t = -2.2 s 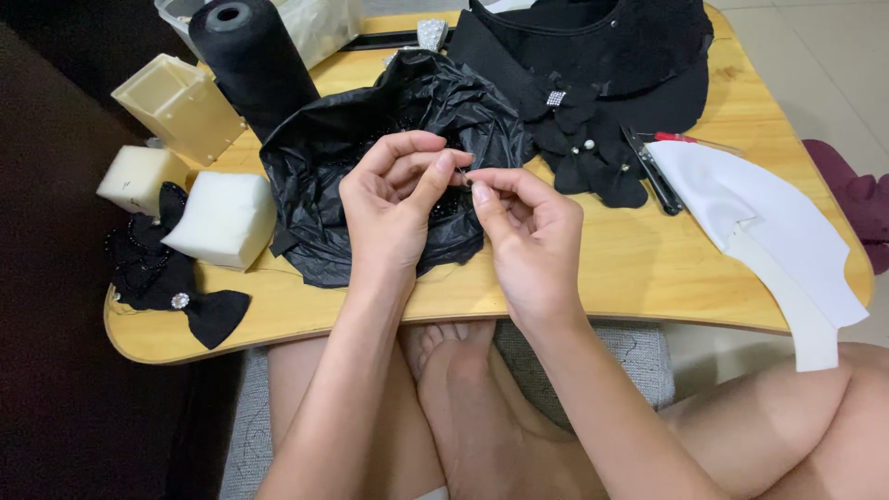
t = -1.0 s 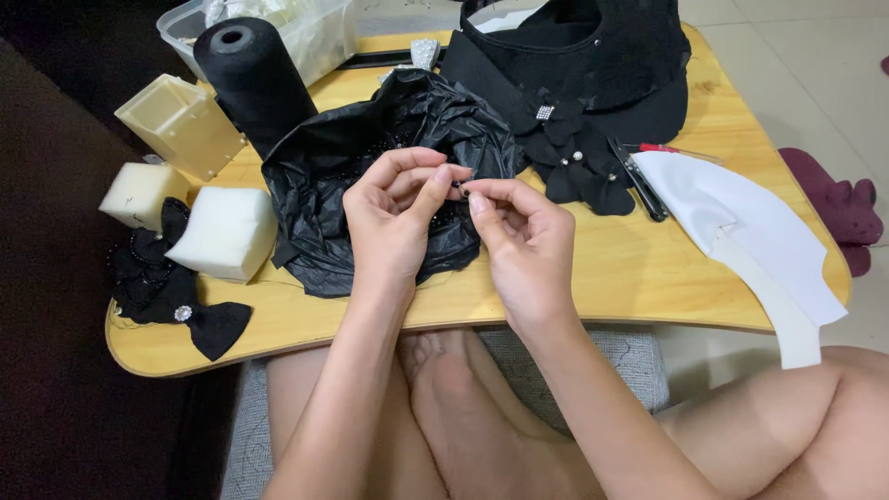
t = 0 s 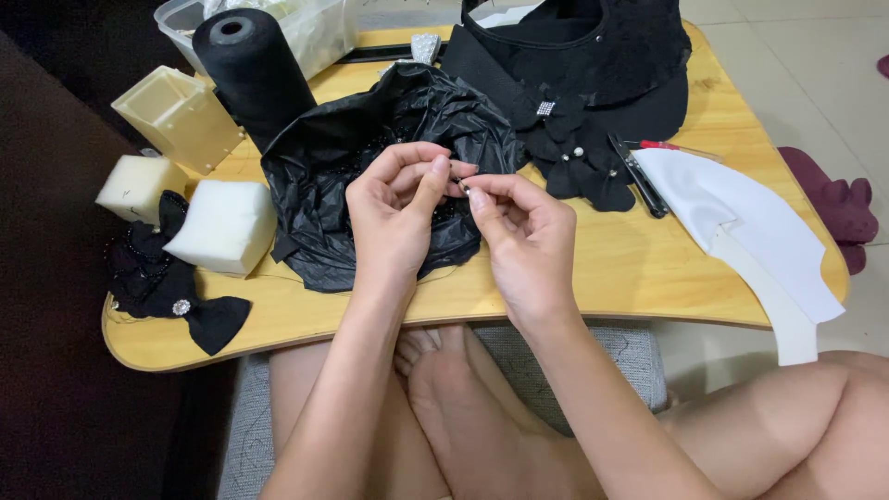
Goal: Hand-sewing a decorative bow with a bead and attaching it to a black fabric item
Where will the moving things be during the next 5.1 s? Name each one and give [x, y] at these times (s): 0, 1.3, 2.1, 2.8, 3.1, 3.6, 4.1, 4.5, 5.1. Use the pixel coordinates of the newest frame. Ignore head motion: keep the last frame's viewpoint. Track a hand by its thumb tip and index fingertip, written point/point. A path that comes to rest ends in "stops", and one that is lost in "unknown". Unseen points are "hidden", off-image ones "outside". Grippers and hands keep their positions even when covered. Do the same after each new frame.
black fabric bow with rhinestone: [183, 308] [183, 308] [183, 308] [183, 308] [235, 316] [321, 329] [407, 342] [443, 359] [438, 322]
sewing needle with black thread: [454, 178] [462, 179] [471, 214] [481, 252] hidden hidden hidden hidden hidden
small black beads: [463, 186] hidden hidden hidden hidden hidden hidden hidden [511, 365]
left hand: [445, 159]/[446, 151] [456, 169]/[443, 146] [476, 183]/[466, 133] [448, 300]/[446, 210] [261, 264]/[204, 184] [211, 298]/[136, 227] [424, 347]/[442, 276] [483, 369]/[519, 311] [449, 316]/[460, 255]
right hand: [471, 192]/[465, 180] [466, 190]/[463, 178] [480, 181]/[511, 160] [495, 242]/[499, 230] [673, 233]/[653, 227] [838, 250]/[805, 258] [603, 282]/[595, 253] [502, 337]/[481, 321] [477, 388]/[474, 335]

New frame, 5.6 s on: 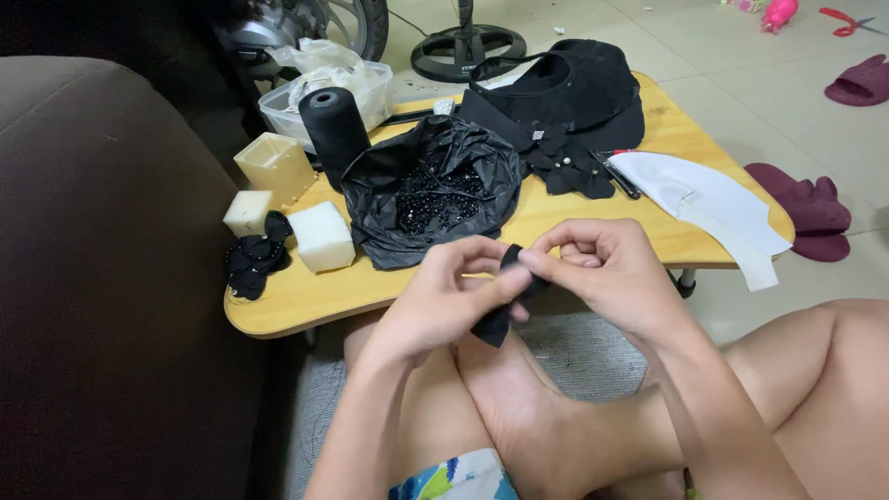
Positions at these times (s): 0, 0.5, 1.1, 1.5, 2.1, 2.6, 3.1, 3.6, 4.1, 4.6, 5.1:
black fabric bow with rhinestone: [506, 297] [498, 290] [510, 296] [507, 296] [397, 306] [317, 356] [308, 357] [357, 354] [390, 330] [394, 316] [329, 309]
sewing needle with black thread: hidden [540, 239] [527, 252] [523, 247] [506, 224] [495, 210] hidden hidden hidden hidden hidden
left hand: [525, 279]/[518, 263] [502, 271]/[508, 249] [517, 267]/[512, 255] [510, 254]/[511, 251] [365, 275]/[372, 274] [244, 338]/[253, 340] [244, 331]/[251, 340] [309, 316]/[315, 316] [373, 295]/[380, 294] [391, 277]/[396, 276] [312, 274]/[316, 272]
right hand: [531, 269]/[530, 262] [550, 251]/[538, 236] [540, 261]/[530, 250] [537, 261]/[524, 247] [518, 234]/[509, 231] [506, 204]/[502, 208] [584, 209]/[578, 217] [468, 205]/[468, 169] [396, 296]/[390, 314] [524, 265]/[522, 274] [658, 212]/[652, 221]

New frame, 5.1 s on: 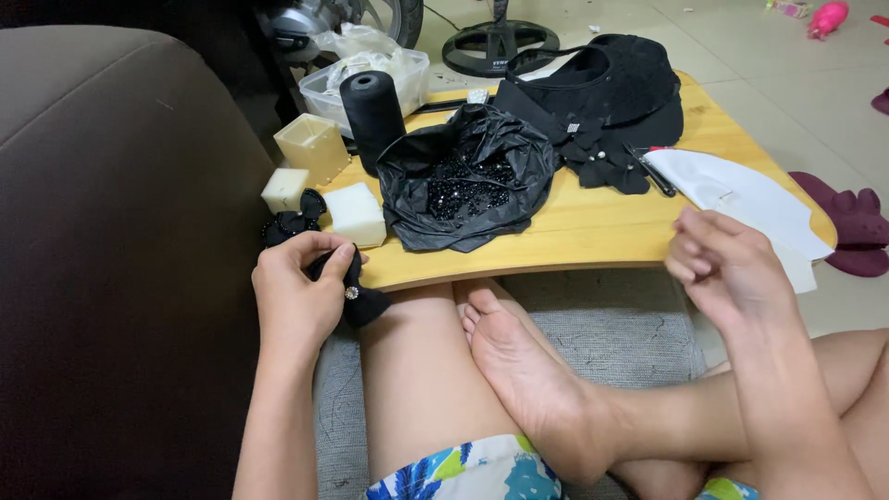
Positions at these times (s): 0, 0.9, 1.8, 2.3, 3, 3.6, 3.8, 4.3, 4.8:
black fabric bow with rhinestone: [351, 292] [478, 283] [480, 279] [484, 279] [493, 269] [503, 268] [510, 267] hidden hidden
sewing needle with black thread: hidden [484, 248] [488, 250] [490, 249] [497, 245] [502, 241] [508, 238] hidden hidden
left hand: [343, 253]/[348, 251] [477, 250]/[480, 240] [478, 247]/[484, 241] [480, 243]/[485, 239] [490, 242]/[495, 241] [497, 239]/[504, 236] [504, 239]/[512, 236] [537, 246]/[546, 245] [561, 258]/[567, 258]
right hand: [692, 215]/[684, 223] [495, 256]/[484, 256] [500, 260]/[490, 261] [498, 256]/[489, 262] [506, 253]/[495, 260] [508, 248]/[508, 246] [513, 243]/[515, 241] [539, 228]/[533, 236] [559, 244]/[547, 255]

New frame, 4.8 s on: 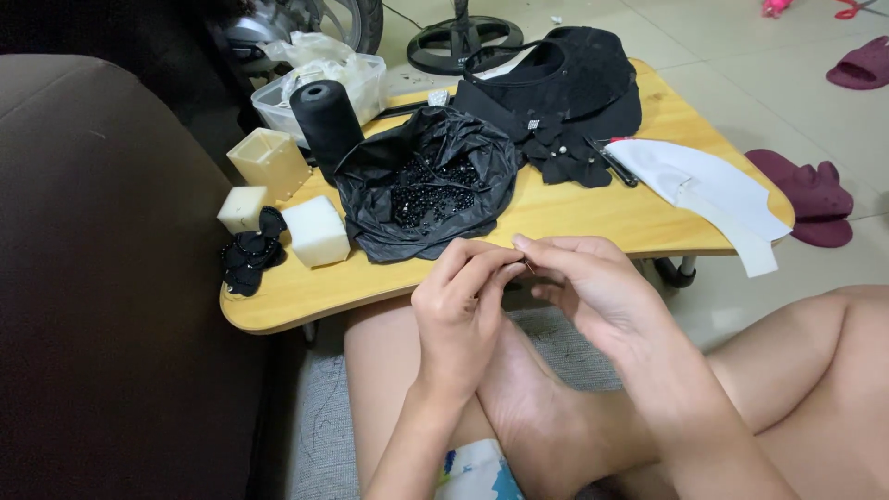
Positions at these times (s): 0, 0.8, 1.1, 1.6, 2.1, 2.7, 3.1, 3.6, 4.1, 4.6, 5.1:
black fabric bow with rhinestone: hidden [410, 288] [387, 326] [378, 364] [370, 344] [443, 321] [468, 322] [476, 327] [479, 328] [484, 326] [484, 323]
left hand: [519, 261]/[525, 261] [409, 260]/[416, 254] [396, 295]/[404, 290] [387, 325]/[388, 336] [376, 301]/[383, 304] [436, 268]/[445, 267] [461, 266]/[467, 265] [469, 269]/[473, 270] [471, 267]/[477, 267] stops
right hand: [522, 244]/[512, 256] [742, 169]/[732, 184] [756, 177]/[742, 191] [748, 171]/[728, 182] [740, 172]/[722, 183] [569, 220]/[561, 215] [495, 261]/[495, 260] [497, 263]/[496, 262] [492, 264]/[494, 265] [488, 262]/[489, 263] [496, 260]/[496, 260]

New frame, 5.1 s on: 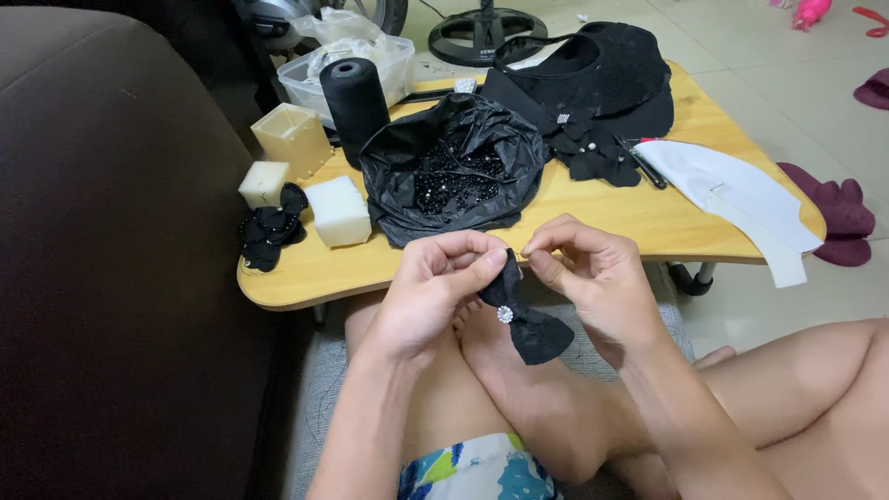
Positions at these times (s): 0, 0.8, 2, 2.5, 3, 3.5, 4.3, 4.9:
black fabric bow with rhinestone: [508, 312] [508, 317] [502, 313] [470, 319] [343, 304] [416, 294] hidden hidden
sewing needle with black thread: [518, 254] [518, 257] [505, 254] hidden hidden hidden [626, 188] [621, 191]
left hand: [501, 254]/[507, 254] [501, 258]/[510, 255] [497, 260]/[500, 259] [461, 275]/[466, 275] [329, 265]/[332, 267] [453, 278]/[450, 271] [380, 262]/[367, 258] [381, 264]/[368, 258]
right hand: [523, 250]/[523, 251] [521, 256]/[522, 255] [509, 262]/[514, 244] [547, 223]/[544, 218] [698, 183]/[700, 176] [720, 190]/[715, 184] [631, 200]/[622, 196] [628, 208]/[622, 204]

